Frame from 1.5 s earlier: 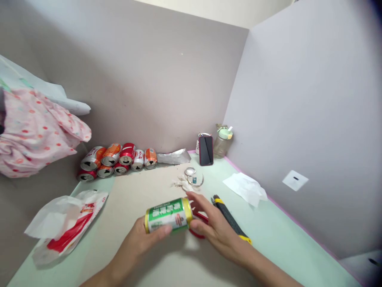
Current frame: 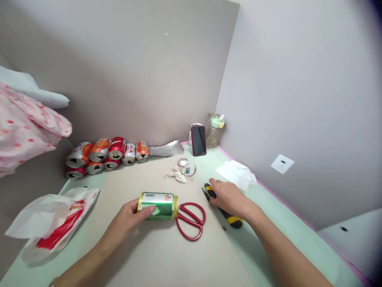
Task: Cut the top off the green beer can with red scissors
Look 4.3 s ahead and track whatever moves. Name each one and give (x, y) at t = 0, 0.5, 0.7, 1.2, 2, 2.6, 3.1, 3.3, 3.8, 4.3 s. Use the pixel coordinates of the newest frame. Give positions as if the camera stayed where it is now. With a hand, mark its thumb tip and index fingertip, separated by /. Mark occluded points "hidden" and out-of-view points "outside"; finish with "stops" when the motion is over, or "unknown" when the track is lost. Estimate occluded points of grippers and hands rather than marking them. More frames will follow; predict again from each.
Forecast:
green beer can: (158, 206) (164, 209) (164, 211) (163, 205) (164, 207) (163, 204) (166, 201) (164, 201) (164, 205) (165, 201)
black and yellow utility knife: (223, 207) (199, 213) (200, 216) (198, 214) (197, 215) (197, 216) (197, 212) (197, 214) (198, 219) (199, 216)
left hand: (157, 202)/(162, 198) (163, 208)/(168, 201) (158, 205)/(149, 219) (161, 207)/(168, 199) (160, 204)/(170, 197) (161, 207)/(166, 194) (158, 205)/(166, 193) (155, 199)/(164, 189) (158, 202)/(167, 193) (163, 213)/(168, 194)
right hand: (216, 196)/(212, 191) (178, 219)/(177, 188) (177, 221)/(175, 198) (176, 216)/(175, 194) (177, 213)/(176, 190) (177, 213)/(176, 188) (179, 211)/(177, 186) (178, 210)/(178, 184) (178, 208)/(178, 194) (179, 205)/(181, 196)

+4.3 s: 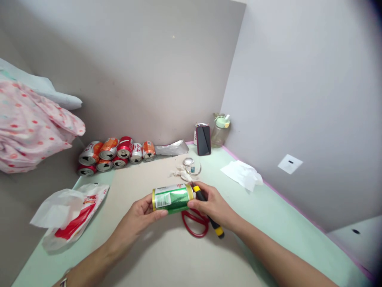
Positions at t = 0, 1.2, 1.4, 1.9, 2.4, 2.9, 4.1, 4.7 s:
green beer can: (173, 199) (159, 227) (161, 226) (162, 223) (163, 223) (163, 224) (161, 226) (162, 228)
black and yellow utility knife: (208, 210) (184, 217) (181, 219) (177, 221) (174, 222) (171, 223) (172, 223) (175, 221)
left hand: (171, 209)/(175, 192) (163, 222)/(168, 207) (165, 224)/(172, 203) (165, 224)/(169, 206) (164, 224)/(168, 206) (165, 226)/(169, 207) (163, 228)/(166, 206) (163, 229)/(165, 206)
right hand: (186, 202)/(188, 194) (182, 220)/(185, 225) (179, 226)/(181, 228) (191, 232)/(176, 226) (188, 231)/(174, 226) (184, 230)/(174, 228) (177, 228)/(175, 228) (176, 229)/(178, 231)

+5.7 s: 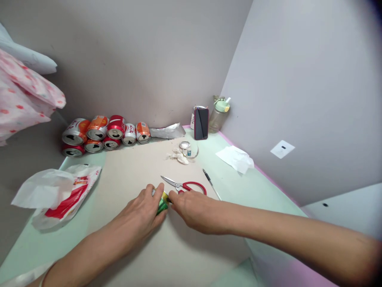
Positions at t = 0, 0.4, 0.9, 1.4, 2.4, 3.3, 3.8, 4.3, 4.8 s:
green beer can: (161, 206) (159, 204) (157, 209) (156, 188) (153, 176) (147, 174) (147, 174) (132, 194) (136, 196)
red-handled scissors: (184, 187) (184, 187) (184, 187) (184, 187) (202, 171) (190, 198) (184, 201) (184, 206) (186, 208)
black and yellow utility knife: (170, 201) (169, 200) (181, 198) (219, 159) (234, 169) stops
left hand: (162, 208)/(163, 188) (159, 207)/(162, 189) (163, 207)/(168, 187) (162, 194)/(164, 174) (159, 183)/(155, 164) (152, 180)/(150, 162) (153, 179)/(150, 162) (148, 196)/(147, 174) (152, 203)/(152, 182)
right hand: (186, 210)/(175, 208) (175, 209)/(172, 208) (179, 202)/(175, 205) (222, 163)/(218, 161) (206, 163)/(185, 169) (184, 197)/(176, 205) (177, 213)/(181, 206) (178, 217)/(181, 212) (177, 216)/(188, 213)

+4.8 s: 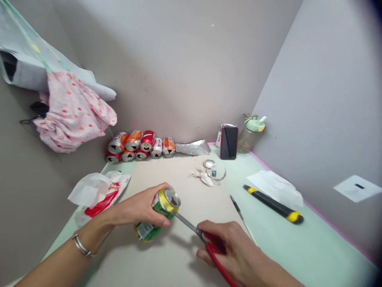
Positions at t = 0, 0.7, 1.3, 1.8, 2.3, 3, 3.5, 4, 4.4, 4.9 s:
green beer can: (158, 214) (156, 218) (158, 214) (164, 202) (160, 215) (164, 204) (163, 207) (165, 210) (169, 197) (166, 212)
red-handled scissors: (209, 243) (211, 243) (210, 249) (211, 230) (213, 238) (213, 235) (216, 241) (217, 241) (212, 232) (216, 239)
left hand: (172, 227)/(174, 202) (174, 223)/(174, 204) (168, 237)/(175, 200) (179, 209)/(173, 186) (175, 226)/(176, 198) (176, 209)/(173, 189) (177, 211)/(175, 192) (180, 217)/(178, 196) (175, 204)/(173, 185) (182, 221)/(179, 199)
right hand: (198, 251)/(212, 251) (197, 251)/(211, 252) (198, 252)/(200, 244) (210, 226)/(206, 216) (202, 242)/(202, 224) (201, 242)/(211, 240) (201, 247)/(212, 245) (200, 251)/(216, 249) (205, 236)/(207, 232) (200, 251)/(216, 248)

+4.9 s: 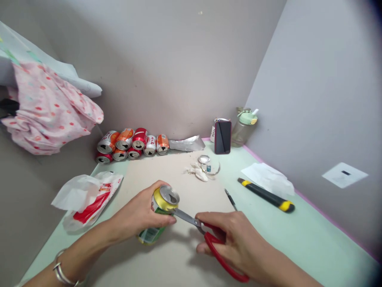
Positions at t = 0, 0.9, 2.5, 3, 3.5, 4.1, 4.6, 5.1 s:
green beer can: (159, 211) (155, 217) (149, 216) (151, 218) (148, 216) (152, 211) (148, 218) (155, 187)
red-handled scissors: (210, 234) (212, 241) (210, 239) (212, 237) (205, 228) (210, 233) (212, 240) (209, 230)
left hand: (175, 219)/(173, 197) (172, 231)/(176, 190) (161, 211)/(171, 197) (162, 210)/(170, 198) (161, 205)/(169, 197) (168, 208)/(170, 192) (162, 214)/(170, 199) (164, 191)/(158, 173)
right hand: (195, 248)/(211, 243) (197, 257)/(220, 253) (210, 245)/(199, 225) unknown

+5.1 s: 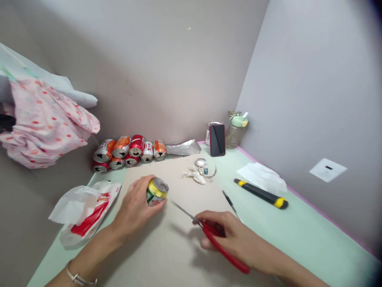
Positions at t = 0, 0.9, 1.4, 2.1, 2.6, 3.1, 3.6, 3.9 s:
green beer can: (155, 193) (155, 213) (156, 214) (158, 207) (150, 212) (150, 220) (153, 227) (156, 225)
red-handled scissors: (209, 232) (213, 236) (212, 239) (209, 235) (210, 232) (209, 236) (212, 242) (211, 244)
left hand: (164, 197)/(157, 179) (170, 213)/(170, 192) (169, 218)/(171, 193) (170, 212)/(169, 191) (161, 204)/(164, 178) (166, 219)/(169, 202) (169, 232)/(171, 206) (170, 230)/(172, 205)
right hand: (199, 244)/(197, 238) (199, 258)/(209, 241) (197, 255)/(215, 246) (204, 240)/(204, 237) (199, 240)/(209, 238) (196, 253)/(200, 235) (197, 256)/(206, 244) (197, 254)/(210, 249)

